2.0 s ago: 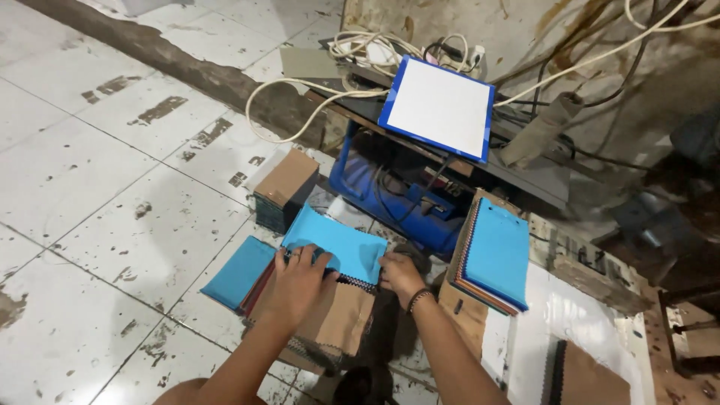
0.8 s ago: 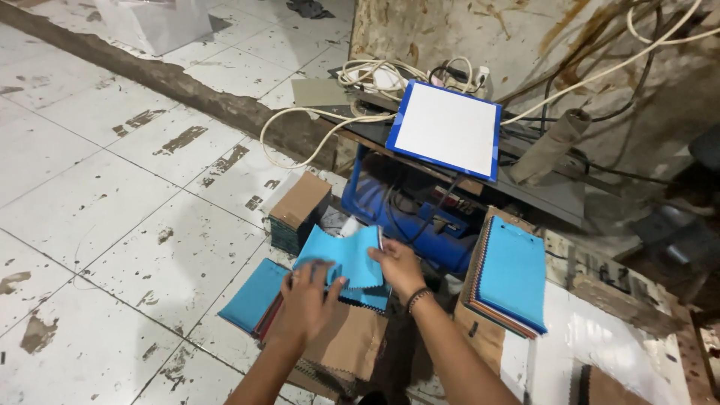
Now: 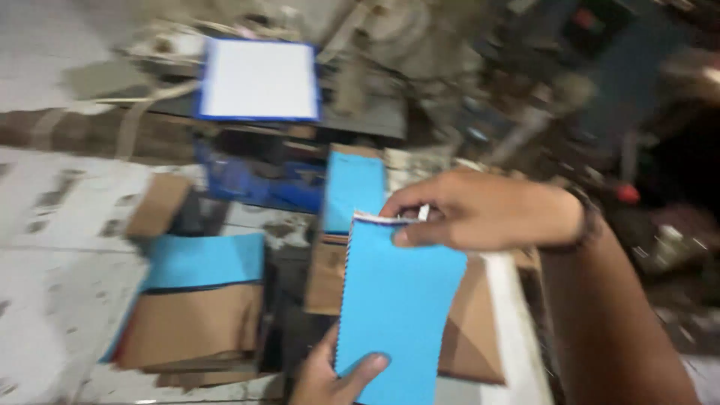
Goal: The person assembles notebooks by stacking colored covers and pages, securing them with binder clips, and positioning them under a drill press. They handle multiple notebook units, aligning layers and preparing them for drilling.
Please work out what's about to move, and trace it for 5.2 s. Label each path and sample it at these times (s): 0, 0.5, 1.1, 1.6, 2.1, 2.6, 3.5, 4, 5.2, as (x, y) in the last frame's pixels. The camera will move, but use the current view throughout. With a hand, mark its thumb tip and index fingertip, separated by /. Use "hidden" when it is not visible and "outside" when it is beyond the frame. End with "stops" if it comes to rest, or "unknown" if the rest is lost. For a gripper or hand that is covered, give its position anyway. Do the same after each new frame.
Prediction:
blue-topped stack of fabric swatches: (396, 313) (478, 313) (476, 312) (478, 316) (474, 315) (474, 318) (482, 315) stops
left hand: (379, 353)/(367, 321) (483, 331)/(464, 321) (455, 328)/(426, 330) (467, 344)/(439, 343) (457, 339)/(437, 344) (463, 336)/(436, 365) (475, 333)/(439, 337) (466, 285)/(444, 294) (456, 286)/(433, 286)
right hand: (396, 242)/(383, 234) (469, 246)/(457, 243) (487, 256)/(481, 235) (481, 264)/(475, 246) (496, 293)/(496, 255) (505, 339)/(518, 301) (509, 348)/(517, 316) (510, 344)/(513, 308) (508, 352)/(518, 320)

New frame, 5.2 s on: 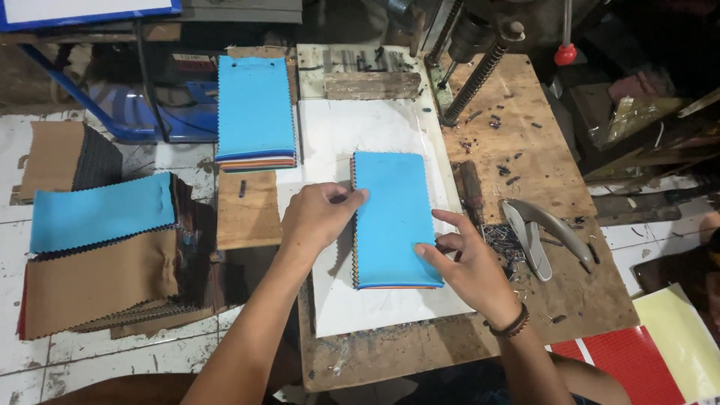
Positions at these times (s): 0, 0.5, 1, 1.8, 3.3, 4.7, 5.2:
blue-topped stack of fabric swatches: (394, 219) (394, 218) (396, 218) (409, 219) (395, 223) stops
left hand: (361, 192)/(344, 195) (366, 189)/(356, 208) (365, 296)/(368, 273) (398, 152)/(350, 147) (363, 302)/(368, 285) (370, 301)/(364, 277) (401, 159)/(382, 143)
right hand: (421, 250)/(437, 215) (402, 290)/(394, 271) (422, 297)/(419, 266) (467, 159)/(455, 140) (415, 297)/(405, 277) (422, 296)/(425, 269) (425, 300)/(425, 272)

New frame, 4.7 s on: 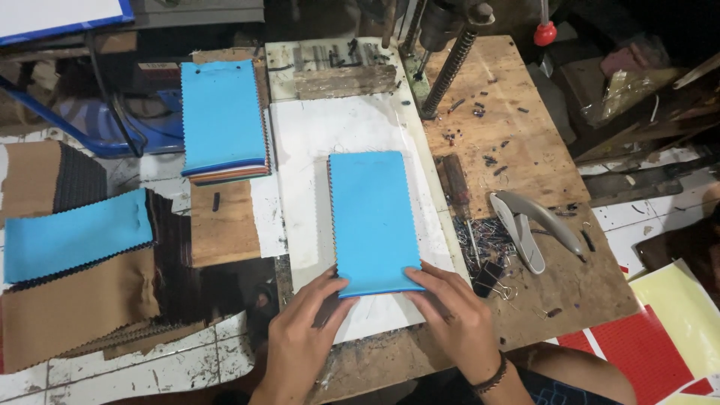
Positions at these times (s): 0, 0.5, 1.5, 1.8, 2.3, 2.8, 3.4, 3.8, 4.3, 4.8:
left hand: (353, 308)/(345, 283) (376, 157)/(358, 141) (407, 194)/(384, 142) (407, 195)/(383, 151) (410, 171)/(363, 162) (351, 141)/(351, 134) (348, 307)/(349, 280) (346, 286)/(340, 256) (350, 221)/(322, 184) (321, 280)/(318, 226)
right hand: (407, 299)/(408, 271) (410, 303)/(408, 274) (407, 304)/(407, 275) (408, 303)/(408, 275) (408, 303)/(409, 275) (415, 303)/(410, 275) (414, 300)/(405, 275) (434, 274)/(421, 246) (429, 205)/(424, 170) (464, 236)/(450, 196)

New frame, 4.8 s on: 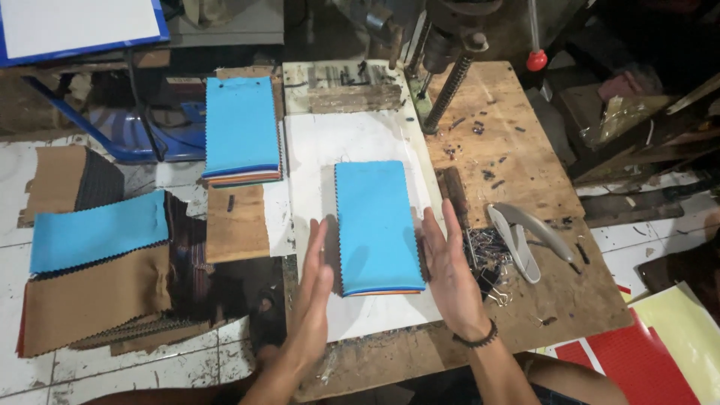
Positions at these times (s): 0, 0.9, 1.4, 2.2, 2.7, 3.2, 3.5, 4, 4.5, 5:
left hand: (325, 268)/(323, 224) (332, 312)/(327, 276) (341, 309)/(335, 298) (345, 305)/(340, 296) (341, 300)/(344, 281) (343, 304)/(344, 294) (346, 289)/(348, 275) (347, 281)/(346, 278) (345, 274)/(346, 271) (344, 286)/(341, 272)
right hand: (458, 237)/(447, 201) (368, 291)/(366, 269) (366, 294)/(367, 270) (365, 286)/(368, 265) (386, 293)/(381, 273) (388, 285)/(381, 271) (391, 282)/(379, 276) (381, 286)/(380, 273) (419, 274)/(420, 264) (405, 293)/(409, 271)

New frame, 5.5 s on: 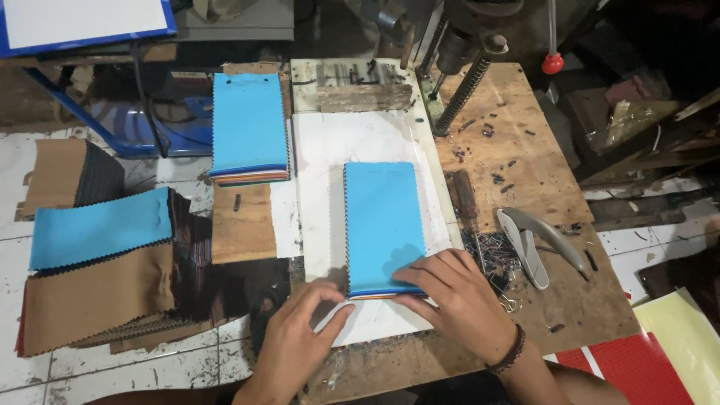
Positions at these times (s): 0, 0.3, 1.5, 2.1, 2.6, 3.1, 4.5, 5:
left hand: (348, 312)/(340, 304) (351, 315)/(352, 306) (352, 304)/(355, 295) (358, 310)/(360, 297) (365, 311)/(366, 296) (351, 315)/(342, 287) (362, 296)/(366, 292) (365, 277)/(360, 306)
right hand: (395, 301)/(397, 275) (396, 292)/(395, 275) (393, 298)/(391, 277) (388, 294)/(393, 278) (388, 253)/(391, 243) (367, 303)/(375, 274) (388, 269)/(392, 245) (428, 268)/(428, 247)

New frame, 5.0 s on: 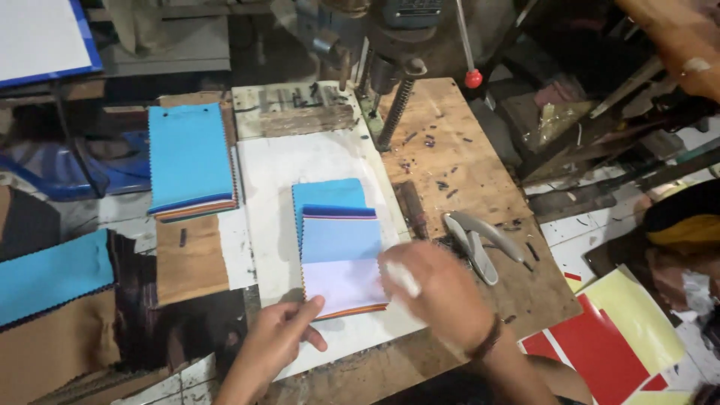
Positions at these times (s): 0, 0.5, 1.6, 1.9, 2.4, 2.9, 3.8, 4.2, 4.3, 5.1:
black binder clip: hidden (447, 292) (329, 334) (318, 343) (313, 334) (331, 314) (341, 300) (353, 314) stops
left hand: (321, 296)/(319, 326) (322, 299)/(316, 331) (333, 341)/(329, 310) (304, 286)/(315, 304) (323, 299)/(303, 329) (327, 297)/(312, 325) (327, 303)/(315, 330) (348, 259)/(312, 209) (355, 249)/(323, 203) (337, 320)/(302, 283)
right hand: (379, 279)/(377, 259) (453, 293)/(470, 307) (345, 346)/(336, 374) (333, 367)/(337, 386) (327, 351)/(331, 379) (345, 330)/(341, 365) (356, 313)/(340, 346) (383, 313)/(369, 329) (384, 311)/(379, 332) (378, 294)/(380, 263)

